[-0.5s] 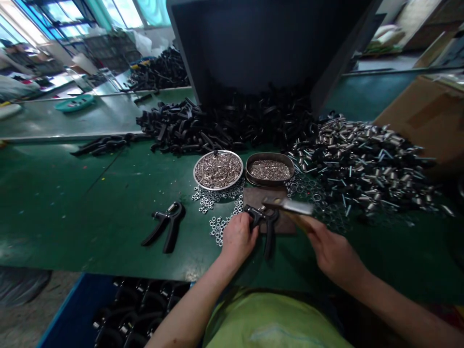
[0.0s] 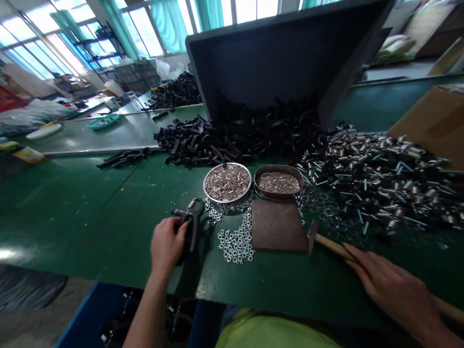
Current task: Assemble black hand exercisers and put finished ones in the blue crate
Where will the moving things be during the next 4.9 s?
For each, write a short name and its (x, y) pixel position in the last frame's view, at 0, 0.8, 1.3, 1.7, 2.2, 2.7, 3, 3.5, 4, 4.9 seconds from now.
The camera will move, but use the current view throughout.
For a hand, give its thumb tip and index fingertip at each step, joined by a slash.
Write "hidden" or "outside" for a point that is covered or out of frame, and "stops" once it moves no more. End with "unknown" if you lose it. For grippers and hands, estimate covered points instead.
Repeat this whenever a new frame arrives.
wooden-handled hammer: (347, 253) (373, 266) stops
black hand exerciser: (187, 228) (175, 231) stops
black slotted exerciser handle: hidden (247, 151) (236, 146) (198, 209) (212, 226) (254, 242) (258, 244) (265, 244) (281, 248) (274, 248)
small steel spring: hidden hidden (315, 178) (320, 178) (302, 225) (287, 246) (287, 245) (290, 232) (293, 235) (282, 224)
left hand: (188, 222)/(185, 223) (252, 156)/(255, 155) (252, 144)/(246, 142) (206, 197)/(202, 198) (206, 227)/(214, 223) (276, 246)/(272, 238) (281, 251)/(278, 243) (283, 245)/(279, 244) (307, 256)/(298, 249) (274, 222)/(283, 240)
right hand: (352, 263)/(345, 244) (347, 224)/(339, 221) (315, 176)/(318, 181) (319, 176)/(321, 172) (300, 221)/(301, 221) (284, 253)/(282, 243) (283, 250)/(284, 246) (287, 235)/(284, 228) (290, 238)/(285, 233) (298, 217)/(299, 220)

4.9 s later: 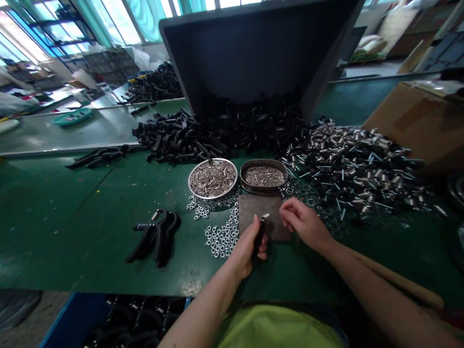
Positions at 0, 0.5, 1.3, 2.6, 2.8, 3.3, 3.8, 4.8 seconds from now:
black slotted exerciser handle: (258, 240) (267, 236) (251, 237) (248, 232) (247, 230) (243, 224) (255, 226) (255, 229)
small steel spring: (265, 217) (276, 222) (247, 213) (242, 211) (240, 211) (248, 208) hidden hidden
adjusting screw with black knob: hidden hidden (273, 220) (259, 226) (258, 226) hidden hidden hidden
left hand: (258, 215)/(267, 232) (276, 229)/(272, 238) (249, 216)/(254, 224) (248, 218)/(248, 224) (247, 218)/(246, 221) (259, 228)/(242, 217) (264, 239)/(251, 218) (262, 238)/(252, 219)
right hand: (280, 208)/(282, 211) (278, 204)/(276, 210) (283, 221)/(276, 215) (261, 223)/(257, 218) (256, 226)/(256, 220) (243, 205)/(249, 217) (218, 184)/(218, 186) (255, 218)/(252, 220)

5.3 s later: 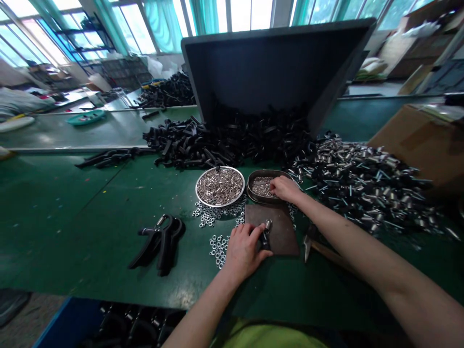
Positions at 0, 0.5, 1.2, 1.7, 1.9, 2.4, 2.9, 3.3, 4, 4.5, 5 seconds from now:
wooden-handled hammer: (337, 258) (337, 258) (337, 258) (343, 259) (345, 259) (349, 259) (319, 230) (338, 256) (352, 261) stops
black slotted exerciser handle: (265, 242) (255, 233) (260, 244) (263, 234) (267, 242) (266, 240) (267, 239) (265, 236) (287, 246) (286, 242) (282, 260)
black hooked exerciser handle: hidden hidden hidden hidden hidden hidden hidden hidden (203, 165) (192, 169) (251, 239)
small steel spring: (268, 225) (267, 225) (264, 217) (272, 221) (276, 223) (275, 229) (275, 226) (272, 224) (283, 218) (282, 216) (273, 223)
left hand: (271, 255)/(265, 226) (266, 237)/(257, 220) (252, 222)/(262, 228) (277, 245)/(271, 222) (277, 256)/(273, 228) (274, 256)/(265, 232) (274, 256)/(265, 232) (276, 250)/(263, 229) (207, 166)/(208, 161) (193, 159)/(187, 154) (282, 252)/(265, 235)
right hand: (272, 192)/(271, 192) (274, 189)/(273, 189) (267, 228)/(272, 228) (274, 227)/(271, 228) (279, 231)/(273, 230) (338, 258)/(340, 256) (314, 239)/(298, 225) (329, 254)/(323, 238) (284, 227)/(279, 228) (282, 226)/(277, 226) (280, 233)/(274, 237)

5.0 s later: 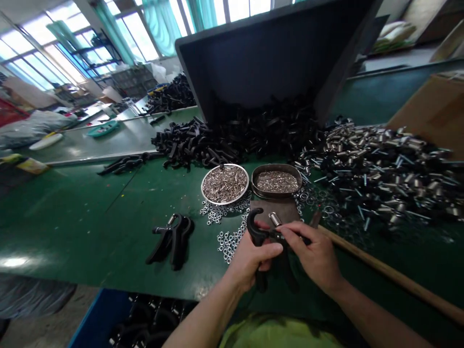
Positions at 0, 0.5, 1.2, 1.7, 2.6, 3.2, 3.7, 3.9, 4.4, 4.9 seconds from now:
wooden-handled hammer: (377, 264) (377, 264) (377, 264) (377, 264) (377, 264) (377, 264) (377, 264) (377, 264) (353, 250) (316, 240)
black slotted exerciser handle: (286, 256) (282, 263) (284, 279) (280, 276) (280, 253) stops
black hooked exerciser handle: (255, 235) (256, 241) (261, 257) (258, 256) (259, 248) (259, 248) (259, 251) (259, 251) (259, 238) (260, 238)
small steel spring: (275, 219) (271, 231) (273, 246) (274, 241) (267, 225) (267, 225) (269, 226) stops
adjusting screw with black knob: hidden (292, 241) (293, 264) (289, 252) (284, 235) (284, 235) (285, 235) stops
left hand: (284, 248)/(268, 231) (282, 249)/(267, 224) (286, 273)/(266, 231) (281, 269)/(260, 231) (228, 195)/(227, 194) (234, 200)/(234, 197) (264, 230)/(263, 234) (268, 232)/(266, 234) (266, 241)/(268, 233) (258, 250)/(268, 231)
right hand: (282, 229)/(277, 233) (285, 245)/(280, 240) (272, 228)/(273, 235) (268, 245)/(270, 251) (236, 189)/(240, 192) (251, 190)/(249, 193) (263, 211)/(266, 216) (262, 217)/(266, 221) (333, 243)/(336, 238) (294, 229)/(282, 217)

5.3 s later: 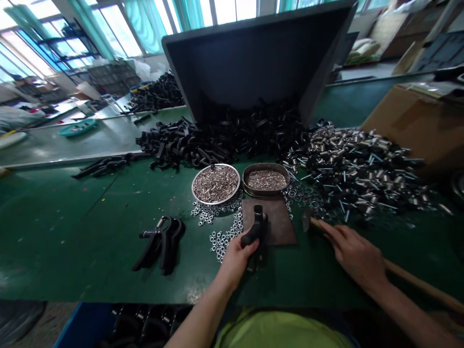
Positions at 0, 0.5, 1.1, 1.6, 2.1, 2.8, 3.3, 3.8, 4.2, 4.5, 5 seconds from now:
wooden-handled hammer: (344, 242) (342, 238) (313, 225) (348, 238) (319, 228) (319, 228) hidden hidden hidden (336, 242) (292, 219)
black slotted exerciser handle: (253, 233) (244, 238) (245, 236) (250, 229) (249, 232) (249, 232) (249, 230) (248, 228) (249, 233) (250, 234) (248, 239)
black hooked exerciser handle: (257, 242) (264, 240) (263, 241) (268, 231) (268, 239) stops
small steel spring: (262, 222) (261, 220) (262, 219) (260, 214) stops
adjusting screw with black knob: (263, 227) (246, 220) (247, 218) (246, 219) (247, 218) (247, 218) (244, 217) (245, 216) hidden hidden hidden
left hand: (260, 239)/(261, 230) (266, 249)/(260, 237) (263, 250)/(262, 239) (269, 235)/(263, 232) (259, 183)/(259, 181) (260, 199)/(255, 199) (251, 229)/(245, 230) (254, 227)/(250, 229) (265, 225)/(261, 224) stops
right hand: (330, 235)/(320, 221) (326, 232)/(315, 220) (294, 221)/(284, 209) (317, 225)/(312, 219) (272, 185)/(271, 184) (276, 186)/(275, 183) (265, 208)/(265, 210) (263, 210)/(264, 210) (283, 216)/(281, 210) (334, 244)/(339, 242) (300, 219)/(290, 210)

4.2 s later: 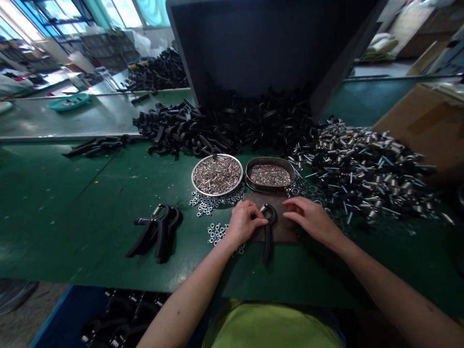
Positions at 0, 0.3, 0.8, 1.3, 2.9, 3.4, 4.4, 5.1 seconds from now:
wooden-handled hammer: hidden (341, 245) (302, 220) (304, 218) (340, 235) (348, 209) stops
black slotted exerciser handle: (249, 228) (250, 229) (248, 234) (251, 232) (152, 234) stops
black hooked exerciser handle: (268, 235) (268, 235) (268, 234) (269, 234) (168, 224) stops
small steel spring: (262, 209) (263, 208) (264, 209) (263, 211) (157, 209) stops
black slotted exerciser handle: hidden hidden hidden hidden hidden (261, 132) (239, 116) (211, 229)
small steel spring: hidden hidden hidden hidden hidden hidden (295, 159) (287, 209)
left hand: (267, 221)/(263, 220) (267, 221)/(262, 219) (266, 222)/(261, 217) (264, 225)/(256, 213) (210, 171)/(209, 170) (262, 141)/(262, 135) (243, 115)/(243, 120) (206, 230)/(216, 228)
right hand: (287, 214)/(284, 207) (335, 246)/(339, 243) (305, 218)/(294, 208) (308, 220)/(297, 211) (334, 243)/(323, 234) (320, 218)/(311, 213) (293, 156)/(293, 159) (291, 200)/(283, 207)

